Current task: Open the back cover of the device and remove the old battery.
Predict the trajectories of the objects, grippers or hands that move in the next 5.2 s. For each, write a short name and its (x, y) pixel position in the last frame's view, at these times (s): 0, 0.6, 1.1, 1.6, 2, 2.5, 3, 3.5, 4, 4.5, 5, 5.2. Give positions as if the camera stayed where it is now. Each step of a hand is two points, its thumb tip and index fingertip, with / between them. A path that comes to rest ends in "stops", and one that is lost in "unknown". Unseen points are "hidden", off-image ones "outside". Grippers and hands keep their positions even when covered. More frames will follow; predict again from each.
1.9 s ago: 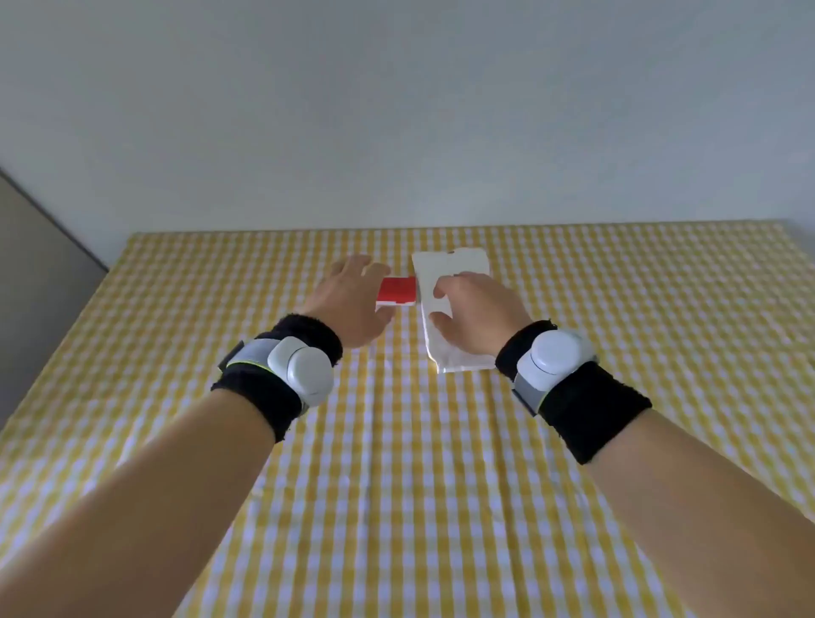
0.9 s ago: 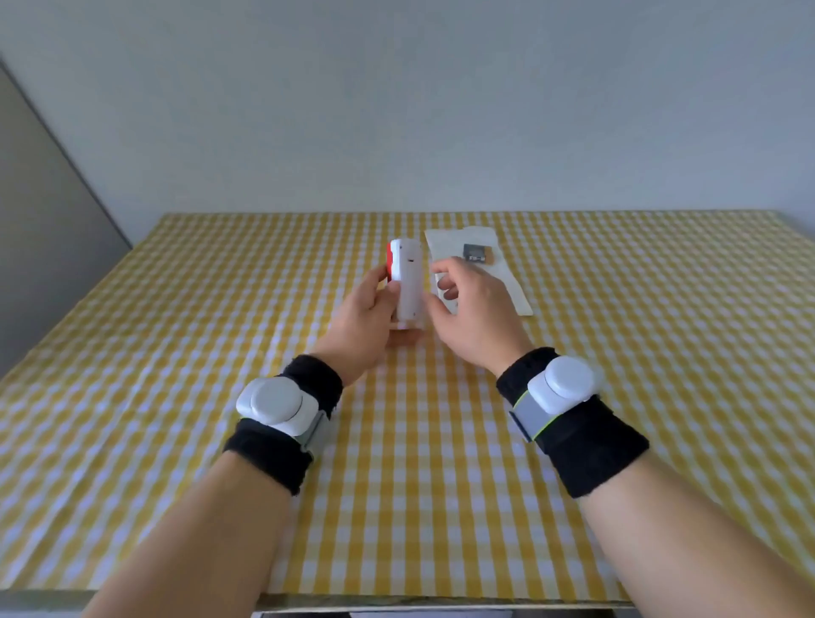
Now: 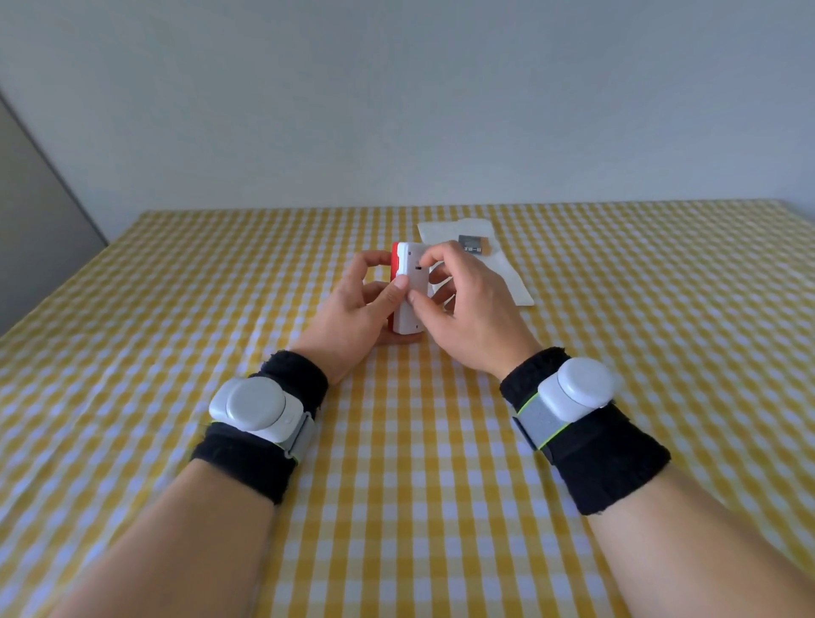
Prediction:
red and white device: (409, 288) (408, 283) (381, 270) (398, 264) (405, 269) (378, 266) (386, 269) (402, 277) (408, 283) (403, 272) (383, 267) (383, 268)
white battery cover: (418, 292) (421, 276) (437, 276) (427, 319) stops
black and orange battery: hidden hidden (387, 276) (412, 274) (418, 280) (444, 290) (431, 311) hidden hidden hidden (436, 313) (436, 313)
black and orange battery: hidden hidden (379, 276) (382, 275) (385, 274) (388, 272) (391, 274) (399, 275) (408, 275) (418, 275) (448, 286) (441, 292)
left hand: (404, 278)/(400, 265) (407, 276)/(397, 257) (366, 257)/(368, 248) (399, 276)/(397, 252) (407, 282)/(407, 257) (372, 255)/(382, 241) (366, 258)/(385, 255) (397, 267)/(398, 257) (408, 277)/(407, 263) (403, 271)/(399, 253) (376, 257)/(373, 245) (374, 256)/(371, 246)
right hand: (413, 291)/(423, 267) (412, 294)/(423, 267) (427, 284)/(452, 286) (404, 294)/(414, 287) (406, 298)/(421, 292) (449, 294)/(432, 278) (442, 303)/(432, 296) (411, 297)/(401, 266) (420, 298)/(426, 287) (410, 290)/(421, 269) (448, 288)/(447, 269) (440, 292)/(439, 285)

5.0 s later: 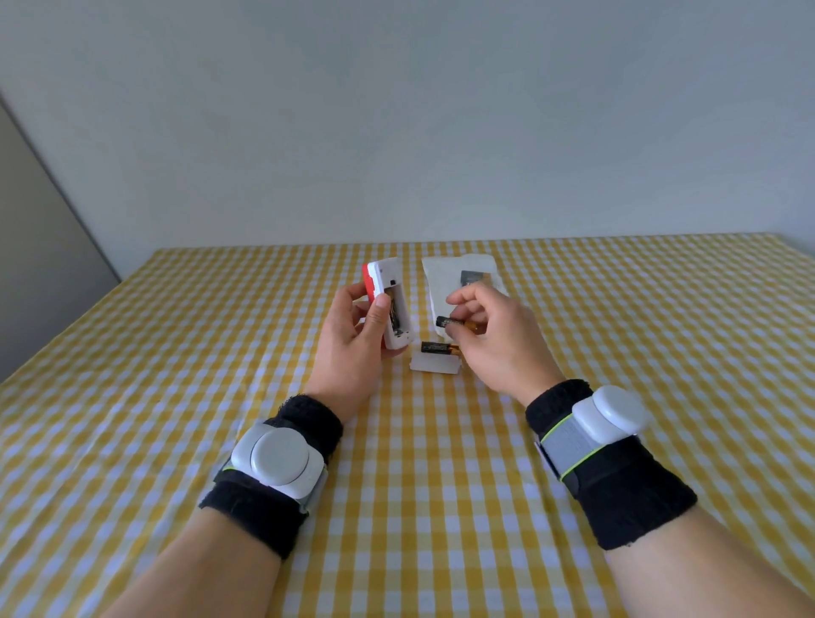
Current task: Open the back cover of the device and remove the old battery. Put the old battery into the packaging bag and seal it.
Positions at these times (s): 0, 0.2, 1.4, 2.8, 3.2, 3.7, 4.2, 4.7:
red and white device: (387, 305) (387, 305) (406, 318) (406, 319) (409, 317) (391, 305) (383, 328) (369, 337)
black and orange battery: (451, 322) (444, 328) hidden hidden hidden (440, 351) stops
black and orange battery: (393, 311) (393, 314) (412, 323) (414, 322) (421, 319) (444, 313) (440, 338) (430, 346)
left hand: (380, 295)/(378, 283) (378, 294)/(375, 283) (405, 303)/(402, 295) (405, 307)/(401, 299) (408, 306)/(401, 294) (386, 294)/(379, 284) (364, 304)/(371, 313) (354, 306)/(349, 307)
right hand: (451, 324)/(450, 305) (443, 328)/(442, 321) (418, 334)/(414, 308) (416, 331)/(416, 307) (423, 334)/(445, 338) (453, 315)/(465, 312) (458, 332)/(442, 332) (493, 323)/(479, 302)

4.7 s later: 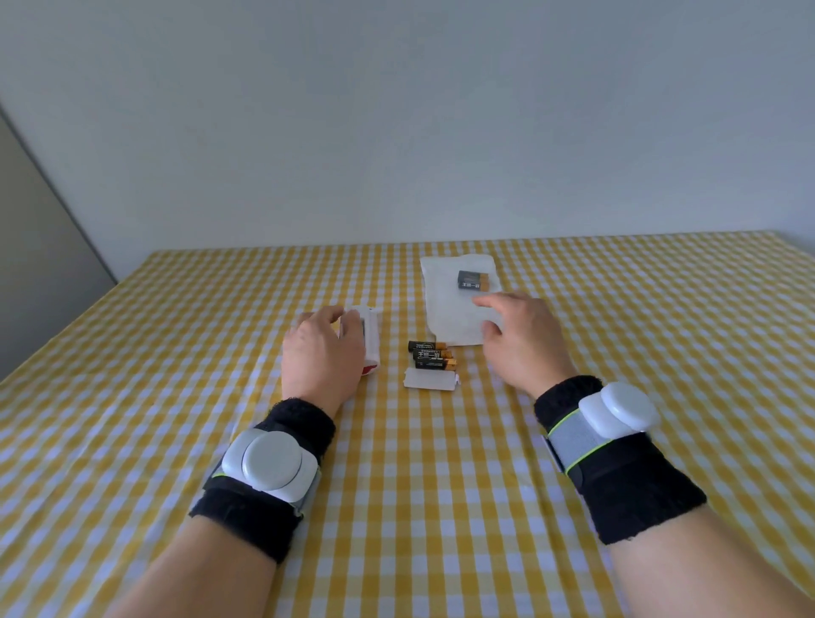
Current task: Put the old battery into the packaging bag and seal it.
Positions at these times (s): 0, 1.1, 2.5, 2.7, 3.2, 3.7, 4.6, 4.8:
red and white device: (364, 338) (345, 340) stops
white plastic packaging bag: (469, 299) (512, 257) (332, 378) (305, 372) (408, 403) (397, 407) (405, 430) (408, 447)
left hand: (349, 307)/(344, 308) (431, 340)/(416, 286) (227, 400)/(195, 396) (256, 394)/(188, 374) (419, 291)/(392, 342) (375, 319)/(398, 352) (370, 335)/(369, 376) (370, 342)/(365, 380)
right hand: (490, 323)/(476, 302) (538, 259)/(530, 272) (485, 352)/(480, 364) (460, 338)/(453, 352) (401, 341)/(431, 328) (368, 385)/(400, 356) (446, 336)/(469, 359) (454, 331)/(475, 337)

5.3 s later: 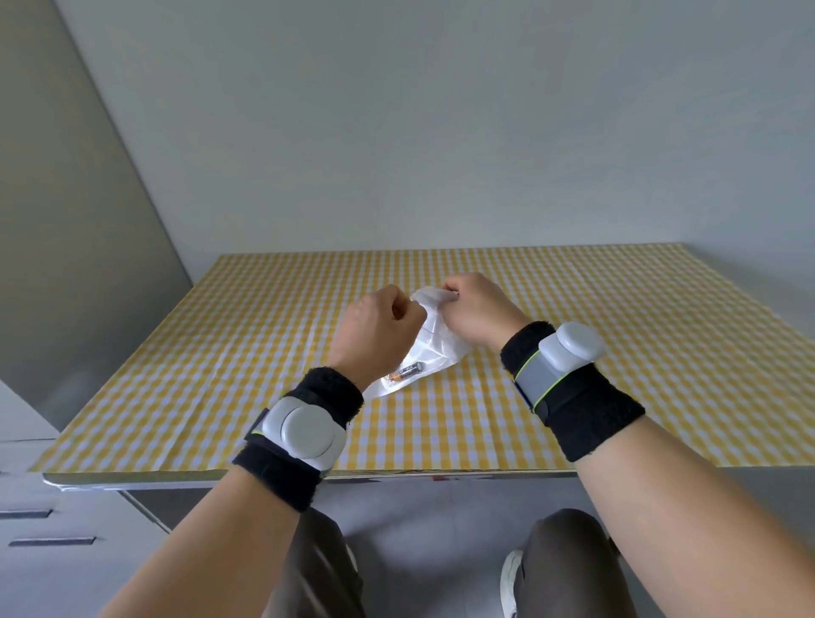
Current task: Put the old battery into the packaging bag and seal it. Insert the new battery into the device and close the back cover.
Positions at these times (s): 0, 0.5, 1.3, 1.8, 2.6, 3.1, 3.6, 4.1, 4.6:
white plastic packaging bag: (424, 342) (418, 343) (427, 298) (428, 313) (429, 281) (459, 254) (500, 276) (502, 305) (502, 305)
left hand: (415, 307)/(403, 322) (397, 323)/(392, 322) (403, 310)/(430, 296) (396, 343)/(405, 326) (401, 337)/(412, 330) (389, 335)/(400, 331) (390, 328)/(405, 330) (403, 326)/(416, 327) (418, 299)/(424, 302)
right hand: (451, 305)/(444, 314) (454, 312)/(450, 304) (484, 288)/(461, 315) (489, 259)/(492, 283) (462, 211)/(488, 239) (526, 204)/(527, 221) (525, 294)/(511, 291) (488, 319)/(480, 320) (434, 336)/(433, 345)

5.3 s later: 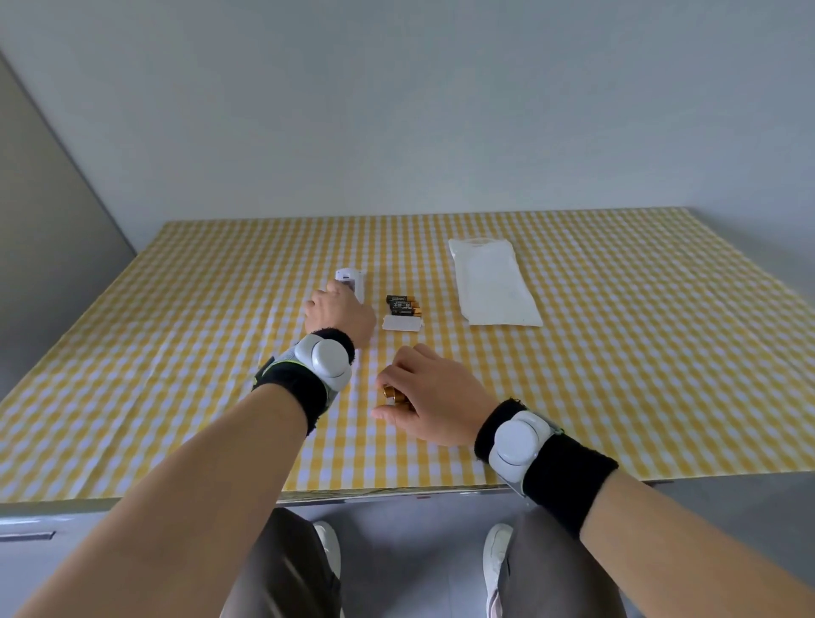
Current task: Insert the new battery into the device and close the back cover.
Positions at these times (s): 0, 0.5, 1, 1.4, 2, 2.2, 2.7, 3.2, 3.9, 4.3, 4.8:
red and white device: (349, 287) (345, 279) (369, 308) (379, 304) (376, 304) (379, 305) (389, 311) (393, 308) (399, 312) stops
black and orange battery: hidden (401, 388) (401, 388) (401, 388) (404, 355) (414, 322) (396, 312) stops
left hand: (360, 308)/(334, 297) (369, 302)/(354, 287) (390, 305)/(383, 293) (358, 281)/(386, 285) (354, 279)/(383, 284) (360, 281)/(386, 286) (375, 290)/(392, 294) (378, 293)/(396, 297) (395, 322)/(403, 299) (394, 313)/(402, 297) (397, 302)/(406, 296)
right hand: (375, 408)/(385, 385) (393, 359)/(398, 357) (397, 372)/(393, 371) (399, 371)/(393, 366) (410, 356)/(393, 345) (422, 327)/(403, 317) (398, 318)/(406, 300) (400, 305)/(400, 295) (398, 307)/(416, 304) (399, 299)/(419, 286) (410, 293)/(416, 272)

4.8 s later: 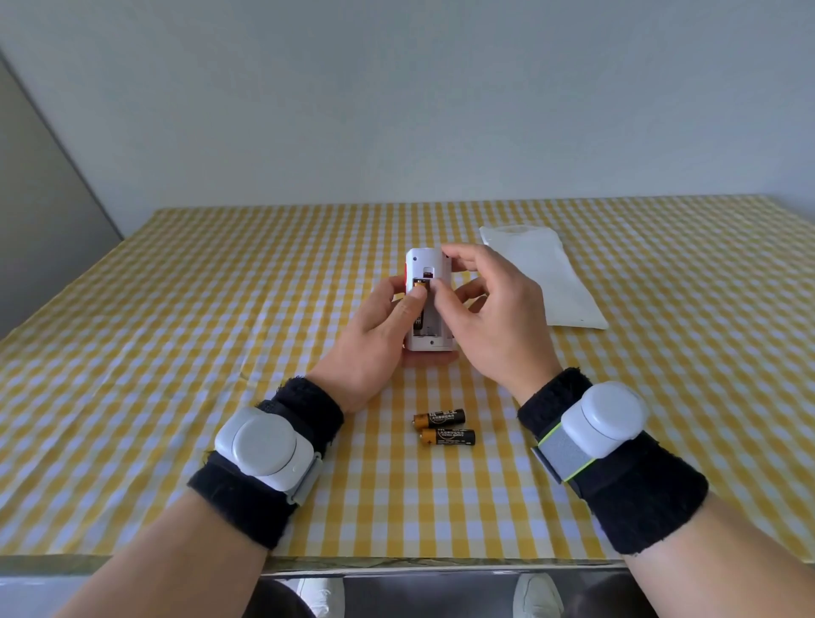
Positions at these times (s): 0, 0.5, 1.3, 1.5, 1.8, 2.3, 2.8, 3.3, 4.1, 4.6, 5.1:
red and white device: (429, 299) (423, 306) (396, 288) (399, 289) (398, 289) (408, 289) (416, 295) (419, 298) (410, 302) (415, 302) (419, 302)
black and orange battery: (419, 307) (412, 316) (388, 293) (390, 293) (389, 292) (399, 293) (407, 302) (409, 299) (401, 316) (405, 314) (409, 315)
black and orange battery: (439, 419) (439, 419) (439, 419) (439, 419) (428, 395) (442, 289) (421, 307) (424, 303) (413, 314) (417, 312) (420, 313)
left hand: (420, 291)/(431, 285) (412, 295)/(433, 293) (390, 291)/(393, 270) (392, 291)/(396, 273) (391, 289)/(394, 271) (404, 318)/(403, 276) (414, 322)/(414, 277) (418, 306)/(417, 280) (404, 284)/(415, 289) (404, 285)/(417, 285) (406, 287)/(418, 282)
right hand: (438, 279)/(446, 251) (433, 291)/(442, 263) (421, 379)/(424, 373) (422, 411)/(419, 390) (426, 407)/(417, 383) (447, 291)/(454, 271) (432, 297)/(434, 289) (443, 288)/(437, 281) (423, 297)/(424, 295) (421, 288)/(442, 273) (428, 289)/(428, 266)

